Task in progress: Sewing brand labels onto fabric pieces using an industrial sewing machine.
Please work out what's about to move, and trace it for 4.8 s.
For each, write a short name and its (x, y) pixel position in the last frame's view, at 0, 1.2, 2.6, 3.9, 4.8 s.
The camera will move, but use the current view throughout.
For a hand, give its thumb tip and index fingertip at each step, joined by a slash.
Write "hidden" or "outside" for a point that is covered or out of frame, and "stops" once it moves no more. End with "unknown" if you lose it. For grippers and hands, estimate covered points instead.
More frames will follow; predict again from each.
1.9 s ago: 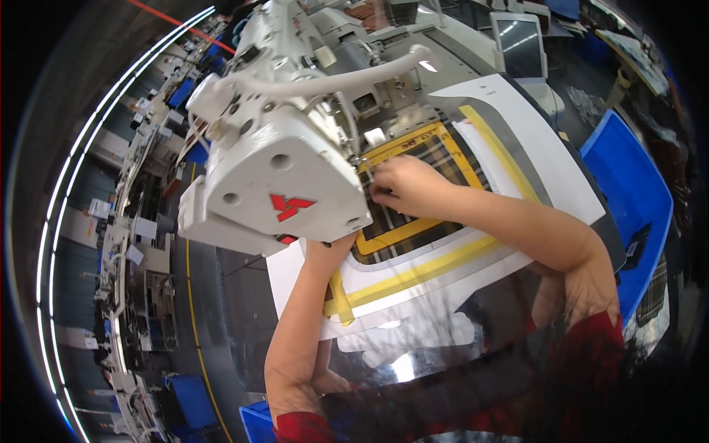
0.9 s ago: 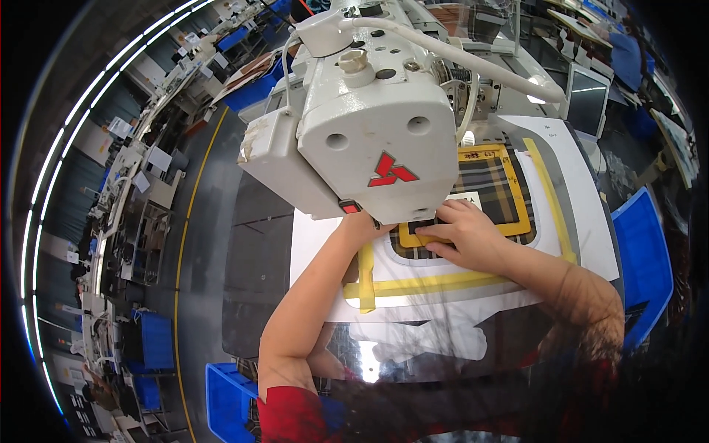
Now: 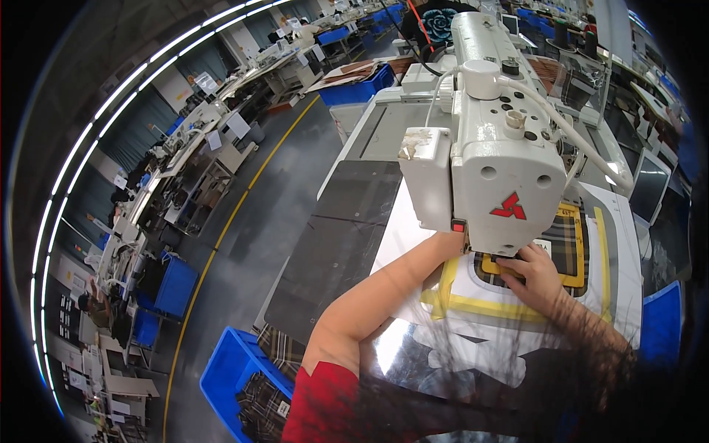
plaid fabric piece with brand label: (538, 244) (524, 251) (533, 250) stops
left hand: (481, 222)/(493, 204) (465, 233)/(475, 217) (523, 267)/(525, 257) (544, 260)/(558, 238) (502, 268)/(514, 241)
right hand: (505, 275)/(501, 262) (510, 242)/(507, 225) (566, 238)/(566, 222) (570, 244)/(567, 233) (570, 249)/(569, 239)

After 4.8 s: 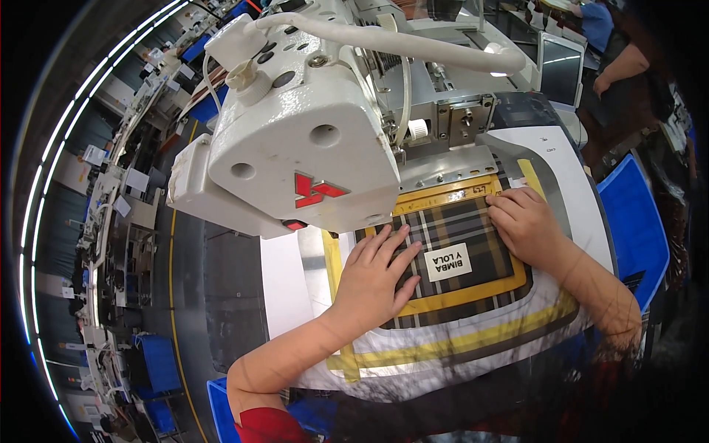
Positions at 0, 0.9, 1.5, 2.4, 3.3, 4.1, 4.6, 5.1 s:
plaid fabric piece with brand label: (443, 248) (439, 247) (436, 249) (429, 247) (427, 248) (421, 251) (415, 252) (412, 247)
left hand: (412, 280)/(416, 244) (423, 272)/(418, 237) (460, 268)/(455, 226) (475, 269)/(465, 219) (471, 260)/(463, 220) (466, 273)/(472, 243) (466, 288)/(470, 261) (458, 302)/(461, 271)
right hand: (499, 222)/(493, 212) (496, 230)/(489, 217) (493, 234)/(487, 219) (502, 278)/(490, 264) (503, 269)/(495, 260) (493, 286)/(488, 274) (491, 287)/(486, 276) (483, 282)/(481, 271)

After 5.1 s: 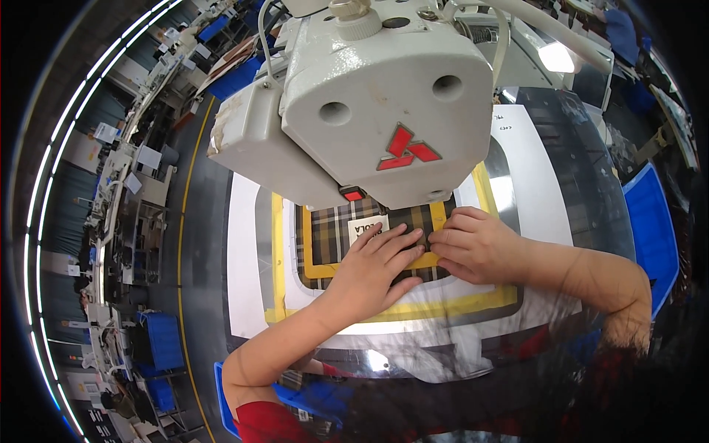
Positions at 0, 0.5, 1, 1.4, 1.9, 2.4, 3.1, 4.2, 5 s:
plaid fabric piece with brand label: (370, 221) (358, 233) (360, 221) (359, 205) (370, 211) (389, 201) (501, 200) hidden hidden
bunch of white backing strips: (438, 354) (438, 354) (438, 354) (433, 346) (437, 339) (379, 348) (377, 377) (390, 347) (403, 348)
single white backing strip: hidden hidden hidden hidden hidden hidden hidden (303, 363) (318, 382)
left hand: (415, 280)/(420, 249) (405, 264)/(402, 231) (424, 325)/(436, 267) (427, 334)/(437, 322) (425, 315)/(428, 289) (362, 335)/(364, 296) (434, 321)/(432, 246) (210, 385)/(203, 378) (364, 339)/(369, 328)
right hand: (442, 262)/(440, 251) (435, 227)/(437, 221) (446, 210)/(435, 195) (442, 204)/(437, 194) (463, 232)/(456, 211) (470, 226)/(469, 220) (583, 164)/(579, 164) (406, 358)/(405, 356) (359, 342)/(355, 307)

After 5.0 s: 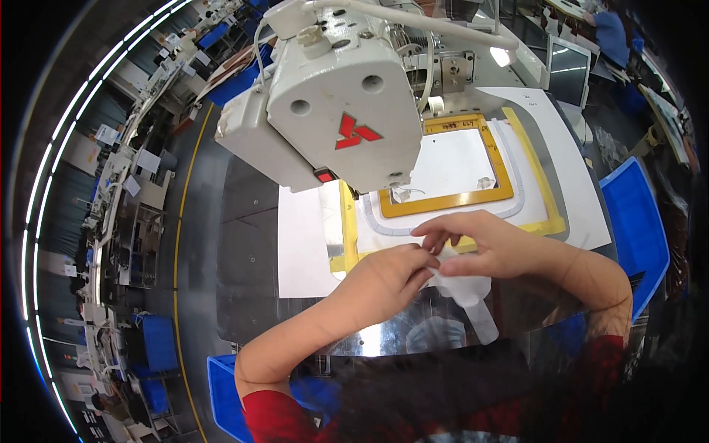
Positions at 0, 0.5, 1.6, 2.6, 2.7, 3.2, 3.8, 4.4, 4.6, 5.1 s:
bunch of white backing strips: (463, 282) (447, 277) (447, 277) (447, 277) (447, 277) (453, 267) (435, 267) (427, 272) (413, 275) (434, 263)
single white backing strip: (441, 257) (418, 209) (430, 192) (459, 181) (453, 179) (444, 185) stops
left hand: (427, 275)/(428, 266) (411, 230)/(402, 219) (427, 255)/(416, 212) (425, 255)/(421, 208) (441, 287)/(450, 233) (429, 277)/(431, 243) (415, 267)/(420, 242) (373, 289)/(381, 253) (347, 301)/(351, 263) (286, 342)/(272, 336)
right hand: (435, 262)/(420, 238) (424, 210)/(432, 207) (446, 192)/(457, 198) (488, 165)/(503, 168) (484, 162)/(495, 163) (445, 205)/(445, 197) (457, 263)/(437, 226) (477, 269)/(485, 261) (480, 270)/(489, 254) (484, 254)/(479, 241)

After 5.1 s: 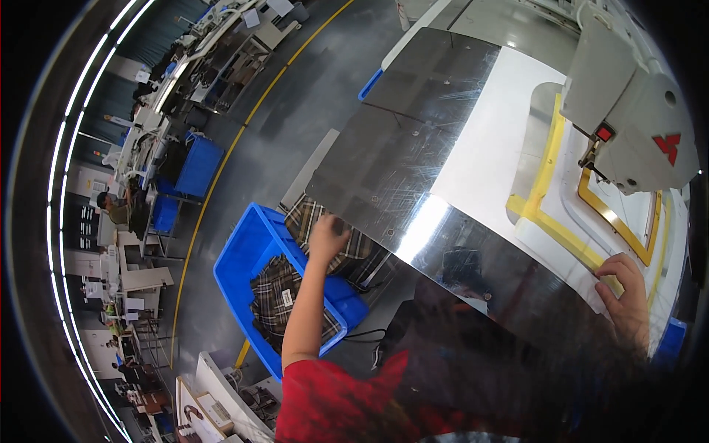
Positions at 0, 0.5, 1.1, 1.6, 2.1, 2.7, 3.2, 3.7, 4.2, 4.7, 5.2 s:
plain plaid fabric panel: (332, 238) (332, 236) (435, 167) (453, 173) (519, 177) (603, 228) (595, 194) (598, 200) (624, 204) (626, 205) (634, 198)
bunch of white backing strips: (559, 264) (553, 279) stops
left hand: (349, 231)/(338, 216) (350, 223)/(350, 226) (485, 176)/(478, 168) (478, 116)/(473, 111) unknown
right hand: (599, 290)/(604, 277) (582, 306)/(585, 285) (561, 317)/(560, 299) (519, 199)/(500, 174) (558, 233)/(556, 209) (626, 302)/(626, 285) (649, 184)/(650, 185) (658, 235)/(660, 230) (610, 293)/(619, 282) (608, 294)/(618, 286) unknown

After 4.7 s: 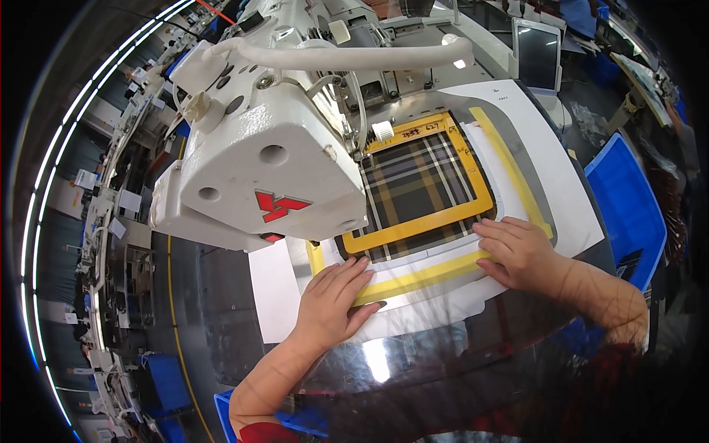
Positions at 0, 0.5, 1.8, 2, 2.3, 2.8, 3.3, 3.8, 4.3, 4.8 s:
plaid fabric piece with brand label: hidden hidden (596, 198) (507, 219) (435, 236) (400, 185) (407, 186) (414, 185) stops
left hand: (375, 305)/(368, 273) (344, 297)/(342, 272) (425, 285)/(431, 242) (447, 256)/(448, 260) (384, 271)/(389, 265) (334, 205)/(339, 185) (347, 213)/(346, 185) (351, 217)/(351, 199) (345, 211)/(351, 194) (341, 214)/(349, 193)
right hand: (481, 259)/(484, 244) (601, 155)/(593, 150) (647, 192)/(638, 187) (573, 204)/(540, 189) (477, 209)/(469, 209) (427, 180)/(427, 184) (450, 184)/(447, 156) (378, 253)/(367, 234) (388, 250)/(370, 235) (388, 246)/(373, 233)

